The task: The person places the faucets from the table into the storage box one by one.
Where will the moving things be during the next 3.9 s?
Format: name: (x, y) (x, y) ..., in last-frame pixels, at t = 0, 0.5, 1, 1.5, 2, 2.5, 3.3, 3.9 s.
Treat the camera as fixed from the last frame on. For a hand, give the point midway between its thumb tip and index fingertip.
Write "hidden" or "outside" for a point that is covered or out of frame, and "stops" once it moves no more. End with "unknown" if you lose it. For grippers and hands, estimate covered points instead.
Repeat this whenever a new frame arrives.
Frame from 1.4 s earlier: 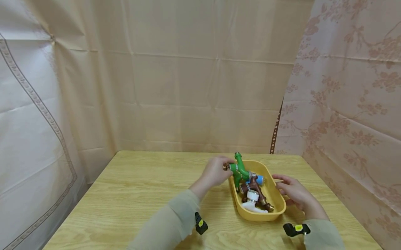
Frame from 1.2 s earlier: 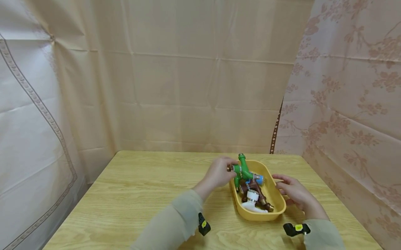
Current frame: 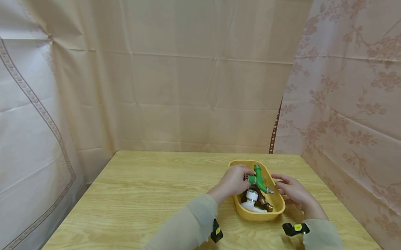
green faucet: (259, 180) (262, 184) (262, 188) (267, 194) stops
left hand: (252, 179) (256, 183) (257, 183) (256, 182) (248, 177) (241, 169) (223, 157) (204, 161)
right hand: (274, 180) (274, 180) (274, 180) (274, 180) (274, 180) (275, 177) (276, 170) (274, 172)

